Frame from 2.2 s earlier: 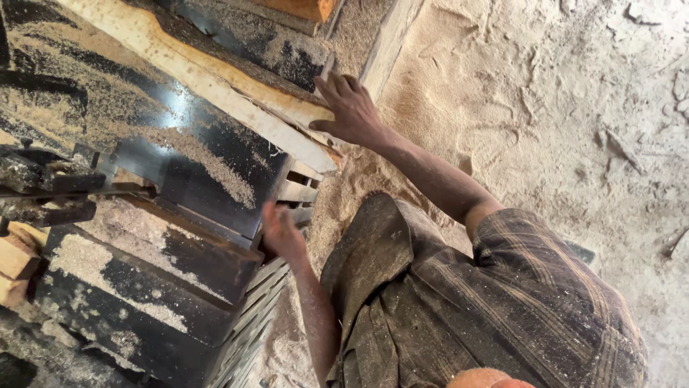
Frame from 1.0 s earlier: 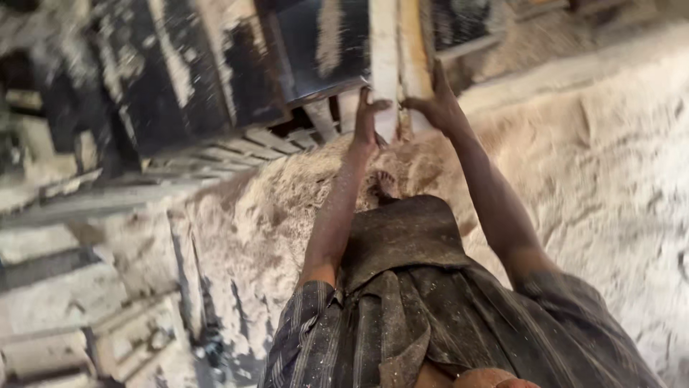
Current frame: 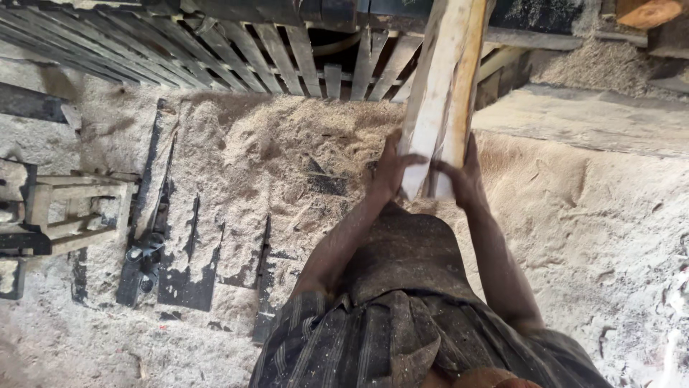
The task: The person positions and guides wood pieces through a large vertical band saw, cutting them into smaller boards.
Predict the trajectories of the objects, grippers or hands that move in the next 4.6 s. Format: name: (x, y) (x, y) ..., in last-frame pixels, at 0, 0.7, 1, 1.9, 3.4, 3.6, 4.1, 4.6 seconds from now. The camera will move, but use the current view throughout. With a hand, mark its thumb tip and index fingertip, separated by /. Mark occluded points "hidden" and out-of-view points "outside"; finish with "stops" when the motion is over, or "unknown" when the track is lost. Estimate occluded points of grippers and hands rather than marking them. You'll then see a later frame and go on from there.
bark-edged wood slab with split end: (450, 75) (448, 121) (414, 188) (407, 197) (407, 161) (410, 160) (409, 130) (399, 90)
left hand: (426, 160)/(402, 132) (426, 195)/(397, 157) (391, 297)/(377, 255) (372, 318)/(363, 274) (379, 297)/(370, 251) (378, 292)/(369, 248) (368, 265)/(359, 222) (357, 235)/(351, 196)
right hand: (435, 164)/(469, 129) (432, 200)/(460, 161) (403, 301)/(444, 252) (388, 331)/(435, 268) (399, 301)/(447, 243) (396, 297)/(445, 238) (385, 271)/(434, 210) (375, 241)/(428, 178)

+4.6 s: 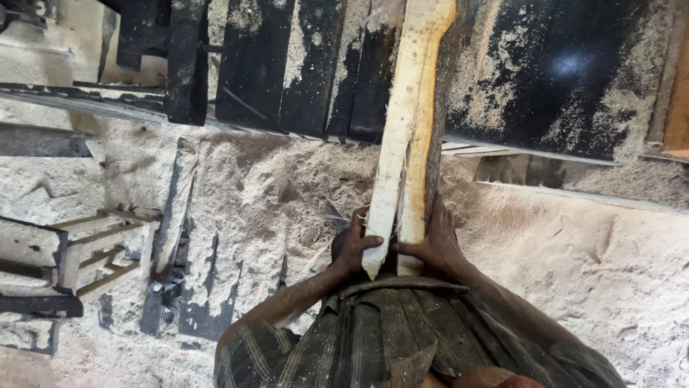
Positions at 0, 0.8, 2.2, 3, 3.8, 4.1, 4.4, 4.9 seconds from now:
bark-edged wood slab with split end: (420, 108) (427, 83) outside (441, 9) (487, 115) stops
long pale squared wood beam: hidden hidden hidden (683, 152) (453, 114) (381, 199) (397, 237) (372, 208)
left hand: (379, 243)/(371, 209) (377, 250)/(373, 206) (370, 154)/(363, 116) (377, 101)/(368, 77) (385, 198)/(394, 184) (351, 289)/(357, 273) (359, 356)/(340, 319) (357, 322)/(359, 297)
right hand: (395, 249)/(443, 192) (393, 230)/(446, 174) (389, 127)/(443, 68) (648, 179)/outside (402, 218)/(428, 200) (376, 235)/(388, 215) (365, 290)/(394, 256) (345, 243)/(391, 208)

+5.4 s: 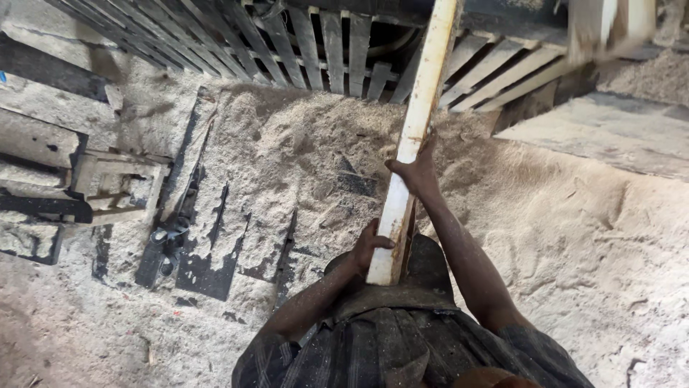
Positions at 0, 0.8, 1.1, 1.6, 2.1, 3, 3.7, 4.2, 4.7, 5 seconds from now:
bark-edged wood slab with split end: (608, 24) (608, 24) (608, 24) (608, 24) (608, 24) (608, 24) (539, 108) (395, 210) (313, 263) (276, 225)
long pale squared wood beam: (420, 119) (422, 59) (420, 38) outside outside (473, 50) (570, 156) stops
left hand: (390, 243)/(392, 222) (386, 202)/(392, 172) (390, 173)/(391, 137) (415, 133)/(389, 54) (369, 170)/(350, 105) (419, 152)/(417, 88) (429, 196)/(434, 180) (353, 283)/(359, 262) (295, 376)/(303, 324) (264, 329)/(278, 286)
right hand: (387, 163)/(439, 126) (384, 113)/(440, 78) (384, 88)/(437, 58) (390, 50)/(437, 15) (350, 115)/(384, 86) (448, 129)/(494, 90) (446, 161)/(511, 156) (376, 245)/(413, 219) (304, 323)/(350, 289) (282, 271)/(328, 241)

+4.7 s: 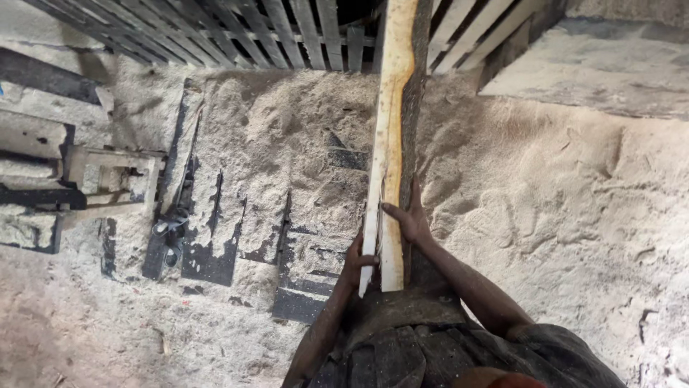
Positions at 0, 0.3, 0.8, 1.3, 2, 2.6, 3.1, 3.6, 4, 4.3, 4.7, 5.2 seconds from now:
bark-edged wood slab with split end: (398, 119) (355, 80) (336, 62) (334, 40) (348, 3) outside outside outside outside outside outside outside
left hand: (378, 261)/(373, 220) (345, 212)/(347, 179) (334, 233)/(332, 187) (333, 211)/(334, 167) (321, 205)/(317, 167) (345, 176)/(340, 127) (391, 151)/(383, 95) (433, 119)/(414, 58) (444, 81)/(424, 14) (451, 63)/outside outside outside
right hand: (383, 205)/(420, 174) (357, 152)/(394, 125) (341, 166)/(380, 128) (341, 145)/(381, 105) (316, 176)/(367, 127) (336, 163)/(388, 120) (389, 142)/(432, 95) (458, 140)/(490, 69) (465, 96)/(500, 17) (467, 76)/outside (481, 3)/outside outside

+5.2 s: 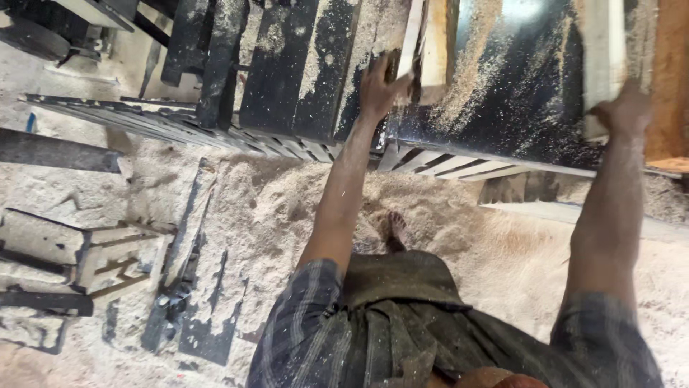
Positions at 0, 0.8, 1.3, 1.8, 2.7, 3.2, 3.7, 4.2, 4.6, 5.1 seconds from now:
bark-edged wood slab with split end: (428, 43) hidden hidden (589, 188) (589, 188) (589, 188) (589, 188) (565, 218) (536, 199) (557, 203)
long pale squared wood beam: (611, 59) (451, 235) (415, 248) (414, 241) (412, 190) (406, 135) (411, 114) (393, 130) hidden hidden
thin pale wood splinter: hidden hidden hidden hidden (546, 243) (546, 243) (546, 243) (546, 243) (512, 212) (537, 242)
left hand: (413, 83)/(392, 54) (399, 372)/(402, 333) outside/(391, 372) outside/(395, 344) (399, 335)/(394, 294) (397, 259)/(377, 206) (411, 204)/(388, 150) (389, 138)/(362, 109) (519, 238)/(495, 197) (507, 214)/(496, 165)
right hand: (581, 110)/(623, 88) (416, 285)/(452, 260) (386, 321)/(425, 280) (384, 294)/(431, 257) (400, 233)/(421, 211) (389, 238)/(406, 195) (397, 181)/(414, 143) (522, 163)/(566, 144) (505, 191)/(564, 169) (525, 186)/(580, 169)

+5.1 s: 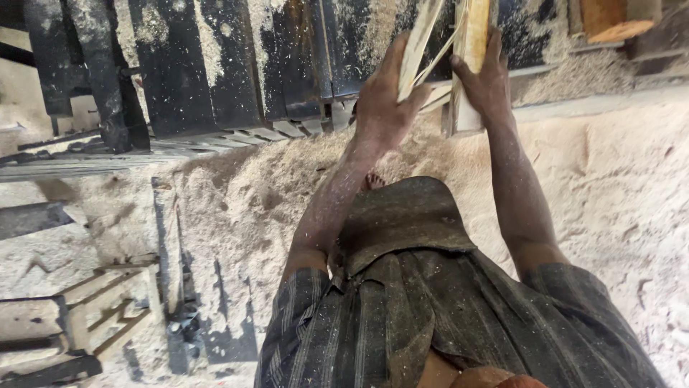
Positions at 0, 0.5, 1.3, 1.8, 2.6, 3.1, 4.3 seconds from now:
bark-edged wood slab with split end: (472, 48) (458, 34) (428, 1) outside (405, 186) (406, 236) (414, 240)
dark flat spacer bar: (299, 59) (299, 59) (268, 86) (167, 63) (255, 309) stops
thin pale wood splinter: (418, 48) hidden hidden hidden (596, 366) stops
left hand: (429, 85)/(405, 38) (344, 103)/(317, 101) (325, 165)/(315, 145) (238, 135)/(207, 116) (424, 312)/(405, 248) (435, 370)/(412, 300) outside/(423, 326)
right hand: (451, 63)/(500, 24) (444, 77)/(499, 17) (437, 65)/(484, 9) (427, 66)/(482, 15) (405, 268)/(440, 207) (415, 324)/(446, 260) (420, 349)/(455, 287)

